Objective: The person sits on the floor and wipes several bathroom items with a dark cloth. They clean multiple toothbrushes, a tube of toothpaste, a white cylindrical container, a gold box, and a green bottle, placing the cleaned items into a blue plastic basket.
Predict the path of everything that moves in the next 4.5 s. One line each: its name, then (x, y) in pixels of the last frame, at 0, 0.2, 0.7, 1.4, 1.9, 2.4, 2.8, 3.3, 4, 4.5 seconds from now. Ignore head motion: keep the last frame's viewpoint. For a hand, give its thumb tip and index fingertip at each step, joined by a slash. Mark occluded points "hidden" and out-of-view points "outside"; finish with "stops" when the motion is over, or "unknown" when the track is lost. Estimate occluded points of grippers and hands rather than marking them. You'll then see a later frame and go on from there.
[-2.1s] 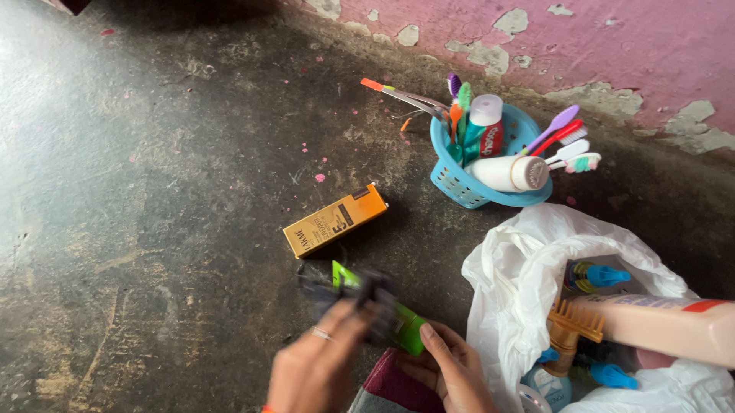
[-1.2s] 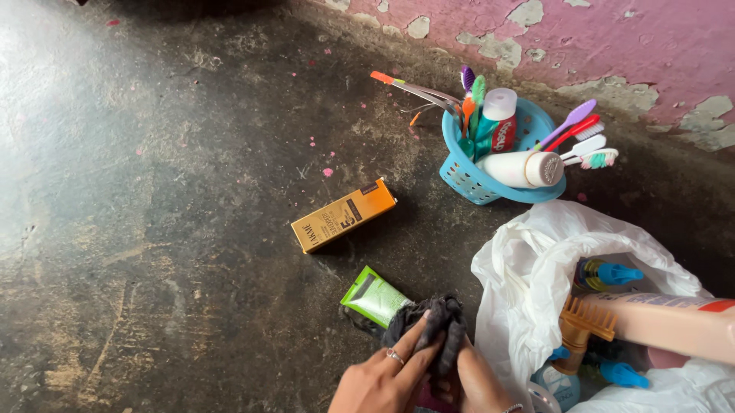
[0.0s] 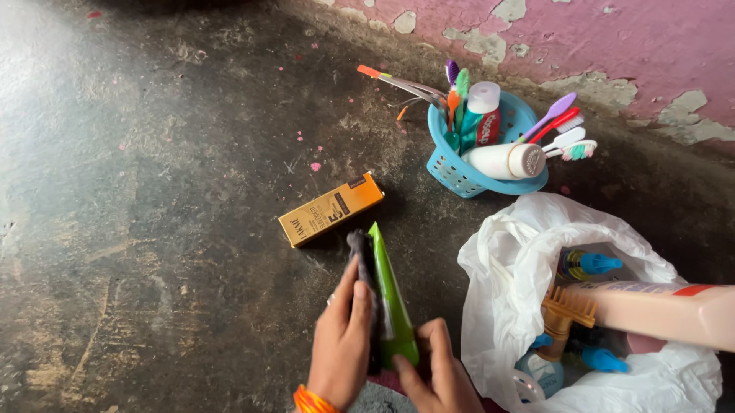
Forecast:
green tube: (392, 304) (389, 310) (386, 296) (399, 308) (432, 315) (396, 322) (387, 329) (405, 310) (416, 311) (398, 321)
dark cloth: (362, 270) (362, 266) (372, 349) (363, 310) (401, 271) (374, 294) (335, 352) (350, 329) (369, 289) (361, 340)
left hand: (361, 287)/(355, 257) (382, 280)/(363, 250) (397, 334)/(385, 295) (359, 282)/(362, 289) (412, 321)/(428, 272) (387, 290)/(377, 283) (350, 288)/(359, 315) (340, 281)/(345, 291) (391, 324)/(389, 284) (365, 270)/(368, 302)
right hand: (400, 356)/(411, 336) (397, 370)/(410, 346) (419, 370)/(431, 324) (408, 335)/(414, 285) (411, 328)/(434, 283) (393, 352)/(409, 301) (391, 361)/(394, 310) (399, 335)/(416, 284) (416, 334)/(425, 293) (408, 349)/(412, 298)

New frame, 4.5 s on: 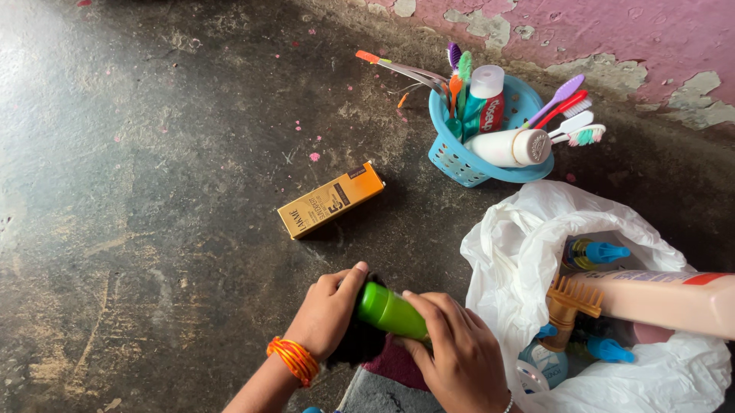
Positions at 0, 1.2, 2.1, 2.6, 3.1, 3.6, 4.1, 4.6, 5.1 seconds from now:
green tube: (396, 314) (391, 282) (403, 305) (415, 315) (390, 326) (411, 324) (402, 329) (420, 307) (393, 307)
dark cloth: (358, 333) (368, 296) (360, 283) (365, 294) (347, 293) (366, 291) (336, 299) (355, 298) (406, 341)
left hand: (361, 262)/(365, 294) (422, 308)/(374, 261) (375, 320)/(392, 272) (402, 335)/(399, 283) (367, 335)/(373, 282) (378, 322)/(403, 287) (330, 317)/(341, 285) (343, 331)/(370, 284) (401, 374)/(440, 327)
right hand: (406, 342)/(411, 291) (409, 335)/(415, 284) (426, 331)/(426, 287) (416, 337)/(424, 290) (396, 358)/(404, 305) (410, 354)/(405, 322) (429, 351)/(420, 334) (455, 323)/(436, 338) (449, 329)/(418, 366)

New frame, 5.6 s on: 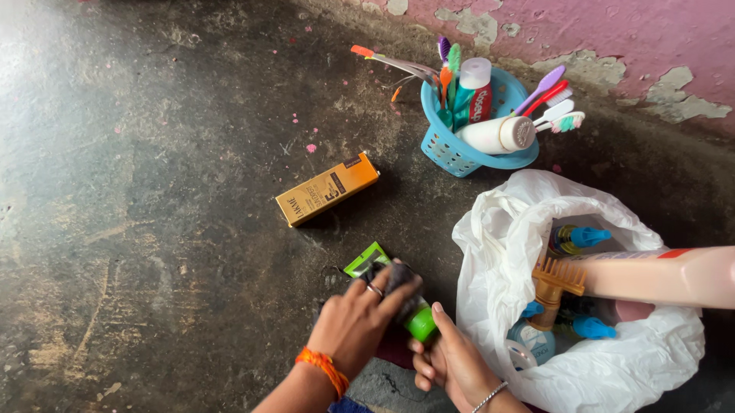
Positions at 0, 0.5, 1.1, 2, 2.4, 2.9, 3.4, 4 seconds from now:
green tube: (390, 289) (406, 283) (418, 254) (395, 238) (407, 251) (408, 252) (388, 282) (403, 243)
dark cloth: (385, 287) (364, 251) (342, 258) (409, 265) (382, 272) (333, 266) (342, 271) (353, 255)
left hand: (384, 318)/(416, 276) (351, 273)/(379, 229) (343, 288)/(343, 225) (394, 287)/(427, 246) (355, 293)/(406, 272) (334, 293)/(335, 232) (380, 270)/(363, 247) (380, 267)/(365, 224)
right hand: (438, 306)/(415, 332) (446, 290)/(436, 328) (463, 277)/(427, 289) (438, 273)/(408, 268) (430, 269)/(402, 276) (395, 303)/(399, 273) (394, 312)/(394, 270) (435, 242)/(426, 224)

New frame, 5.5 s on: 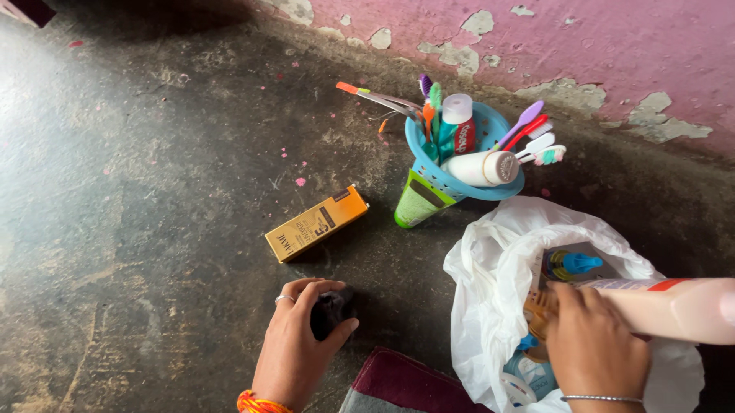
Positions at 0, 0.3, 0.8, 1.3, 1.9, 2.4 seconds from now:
dark cloth: (330, 312) (327, 310) (344, 300) (382, 323) (361, 315) (319, 306)
brown bottle with comb applicator: (540, 314) (568, 300) (402, 318) (408, 322) (404, 321) (388, 307)
left hand: (356, 324)/(338, 282) (339, 356)/(325, 293) (340, 313)/(330, 287) (381, 356)/(404, 322) (363, 347)/(381, 314) (327, 329)/(338, 304)
right hand: (555, 317)/(560, 285) (595, 314)/(605, 292) (421, 323)/(428, 308) (424, 326)/(415, 322) (425, 323)/(423, 318) (419, 333)/(403, 315)

